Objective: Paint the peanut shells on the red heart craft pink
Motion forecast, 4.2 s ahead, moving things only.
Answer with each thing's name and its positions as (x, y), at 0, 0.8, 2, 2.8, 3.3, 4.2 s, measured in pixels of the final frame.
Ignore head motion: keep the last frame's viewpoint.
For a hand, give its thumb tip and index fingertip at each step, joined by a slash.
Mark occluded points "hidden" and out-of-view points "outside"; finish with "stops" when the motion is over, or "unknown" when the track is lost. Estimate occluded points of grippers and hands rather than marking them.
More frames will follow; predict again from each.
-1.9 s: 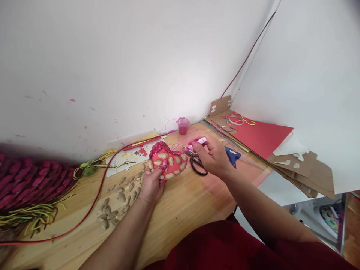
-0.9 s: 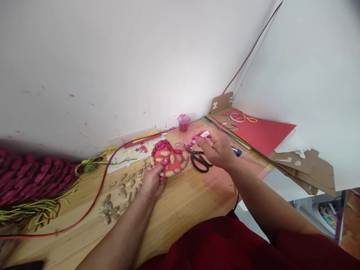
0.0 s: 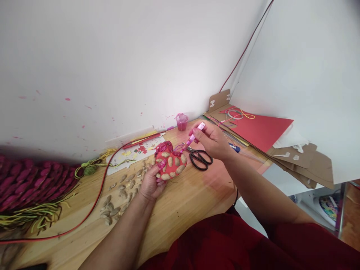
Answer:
red heart craft with peanut shells: (170, 162) (172, 164) (164, 155) (161, 153) (164, 155) (166, 155)
pink and white paintbrush: (193, 136) (194, 136) (191, 106) (182, 113) (196, 124) (192, 137)
left hand: (167, 162)/(162, 168) (167, 163)/(164, 168) (166, 158)/(159, 163) (167, 156)/(160, 158) (171, 157)/(165, 158) (175, 161)/(170, 156)
right hand: (192, 129)/(193, 135) (195, 126)/(195, 135) (189, 103)/(190, 107) (179, 114)/(182, 117) (197, 114)/(197, 121) (191, 134)/(190, 137)

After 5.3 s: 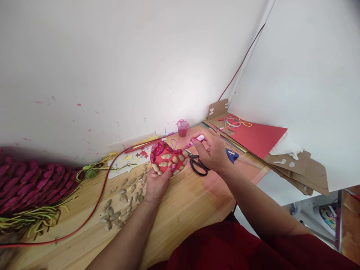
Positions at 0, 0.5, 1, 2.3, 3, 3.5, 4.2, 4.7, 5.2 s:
pink and white paintbrush: (193, 143) (192, 144) (198, 142) (199, 143) (191, 152) (189, 160) (190, 158) (196, 128) (184, 122)
right hand: (193, 139)/(192, 142) (192, 141)/(191, 143) (198, 137)/(197, 140) (199, 138)/(198, 142) (188, 154)/(188, 156) (186, 161)/(187, 163) (187, 159)/(188, 161) (196, 125)/(195, 128) (181, 123)/(184, 123)

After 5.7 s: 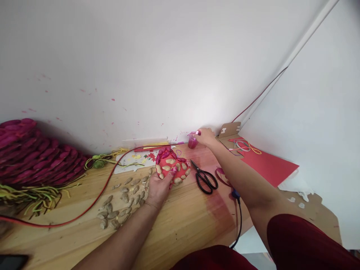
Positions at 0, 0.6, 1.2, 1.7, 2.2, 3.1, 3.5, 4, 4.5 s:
pink and white paintbrush: (196, 134) (203, 156) (200, 155) (201, 161) (198, 159) (197, 164) (195, 166) (193, 166) (197, 160)
right hand: (193, 134)/(196, 136) (206, 150)/(205, 152) (201, 151)/(200, 153) (203, 158)/(203, 160) (199, 157)/(198, 157) (197, 161)/(197, 163) (194, 164)/(194, 166) (189, 165)/(191, 167) (197, 159)/(197, 161)

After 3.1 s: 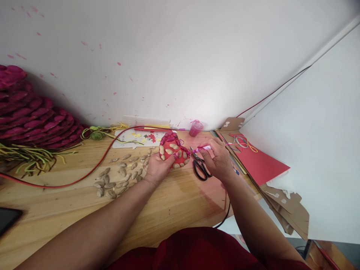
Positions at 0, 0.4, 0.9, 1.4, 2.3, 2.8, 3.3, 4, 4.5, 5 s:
pink and white paintbrush: (200, 150) (198, 152) (195, 152) (201, 147) (210, 144) (209, 144) (204, 152) (200, 158) (201, 158) (199, 161)
right hand: (201, 148)/(199, 149) (197, 150)/(196, 152) (192, 150)/(194, 153) (201, 145)/(200, 147) (213, 139)/(211, 141) (213, 140)/(211, 142) (204, 150)/(203, 152) (199, 158)/(198, 159) (201, 158)/(199, 159) (198, 160)/(196, 161)

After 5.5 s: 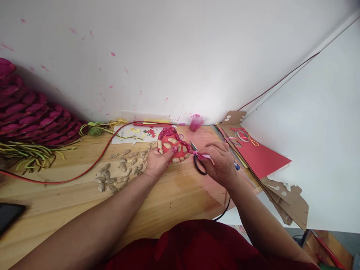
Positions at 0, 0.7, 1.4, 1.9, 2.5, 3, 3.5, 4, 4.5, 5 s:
pink and white paintbrush: (201, 155) (205, 152) (202, 154) (204, 152) (204, 151) (206, 150) (212, 148) (216, 147) (215, 149) (219, 148)
left hand: (179, 147)/(175, 146) (180, 147)/(175, 145) (179, 147)/(174, 145) (178, 147)/(175, 146) (179, 148)/(175, 146) (179, 147)/(175, 145) (180, 148)/(171, 148) (182, 149)/(170, 150) (178, 149)/(164, 152) (174, 146)/(165, 151)
right hand: (201, 155)/(198, 155) (205, 153)/(203, 153) (202, 154)/(200, 154) (205, 151)/(204, 151) (205, 151)/(203, 150) (207, 151)/(205, 150) (215, 146)/(213, 147) (218, 145)/(215, 148) (218, 145)/(214, 149) (222, 146)/(219, 147)

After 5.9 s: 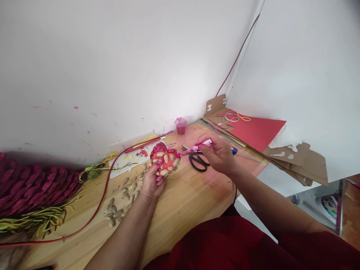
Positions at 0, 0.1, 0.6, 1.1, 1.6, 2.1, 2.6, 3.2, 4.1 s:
left hand: (162, 159)/(158, 165) (162, 160)/(158, 165) (161, 160)/(157, 165) (163, 158)/(159, 166) (165, 160)/(159, 168) (166, 161)/(159, 168) (168, 162)/(160, 168) (173, 162)/(166, 165) (168, 162)/(162, 170)
right hand: (199, 144)/(197, 145) (199, 143)/(197, 145) (200, 141)/(199, 144) (201, 139)/(199, 142) (198, 138)/(198, 142) (197, 138)/(197, 141) (197, 137)/(197, 141) (190, 147)/(192, 149) (202, 136)/(203, 142)

